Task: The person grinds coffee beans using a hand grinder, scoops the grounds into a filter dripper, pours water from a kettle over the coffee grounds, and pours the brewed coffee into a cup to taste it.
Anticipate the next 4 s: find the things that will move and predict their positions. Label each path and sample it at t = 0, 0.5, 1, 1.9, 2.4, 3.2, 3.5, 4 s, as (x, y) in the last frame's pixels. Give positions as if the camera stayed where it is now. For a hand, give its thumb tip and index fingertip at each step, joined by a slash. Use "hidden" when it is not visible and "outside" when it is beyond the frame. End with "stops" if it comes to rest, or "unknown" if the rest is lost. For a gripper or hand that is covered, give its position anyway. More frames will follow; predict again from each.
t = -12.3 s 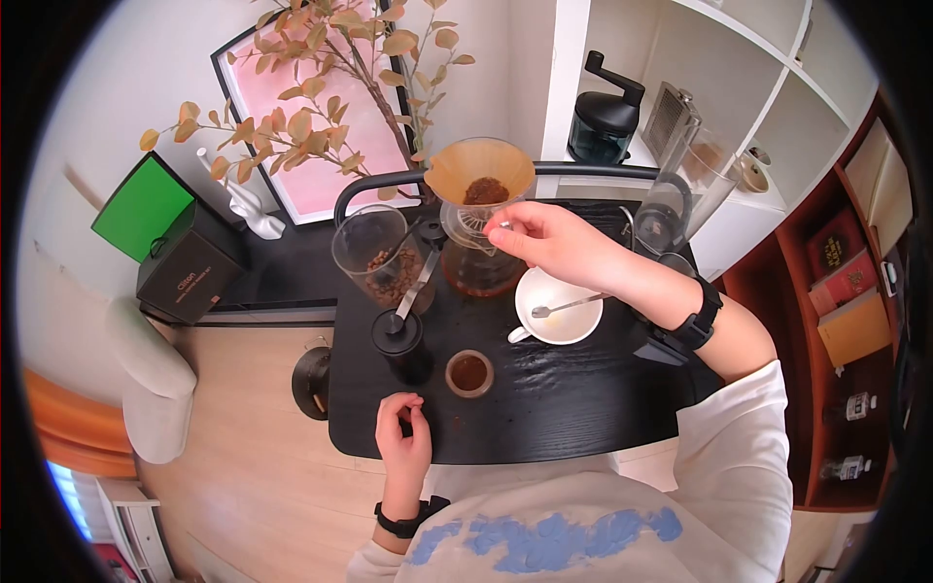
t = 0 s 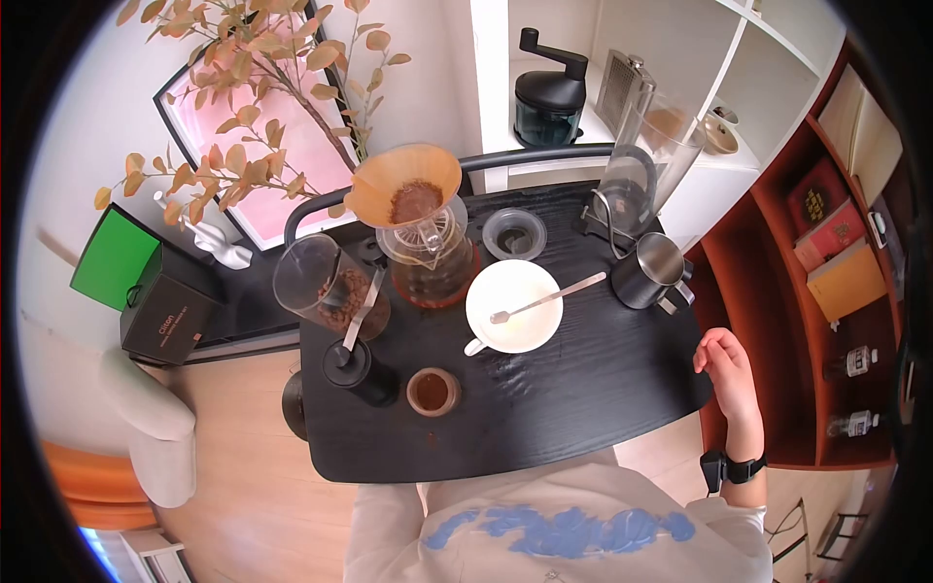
right hand: (709, 340)/(703, 343) (681, 316)/(671, 324) (546, 307)/(515, 302) (542, 269)/(520, 267) (549, 261)/(525, 258) (459, 233)/(436, 235) (432, 224)/(417, 246) (440, 218)/(435, 242)

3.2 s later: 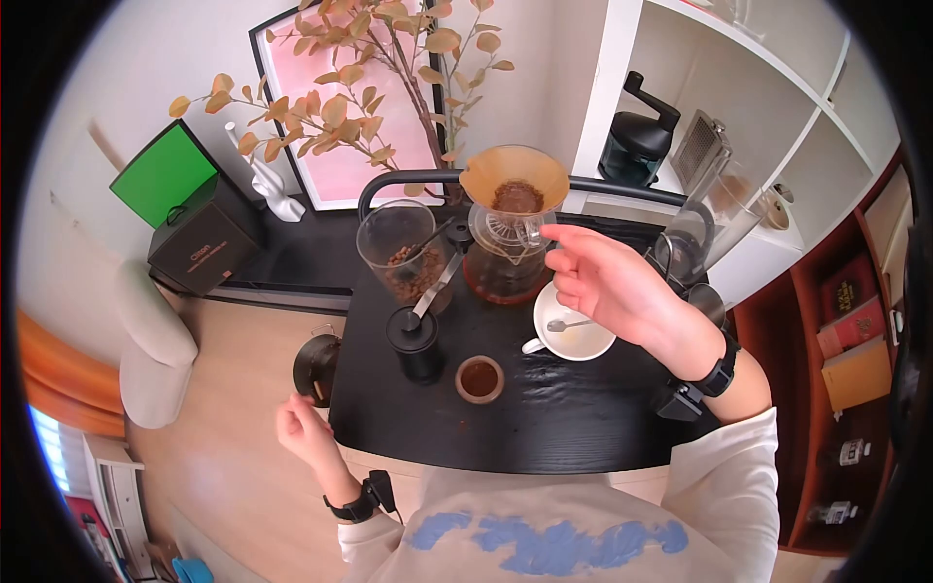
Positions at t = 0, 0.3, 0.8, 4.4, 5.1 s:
left hand: (296, 391)/(307, 397) (334, 381)/(355, 397) (336, 376)/(355, 390) (344, 374)/(359, 388) unknown
right hand: (566, 236)/(541, 232) (538, 222)/(517, 238) (546, 219)/(535, 239) (546, 223)/(535, 241) (558, 257)/(541, 237)

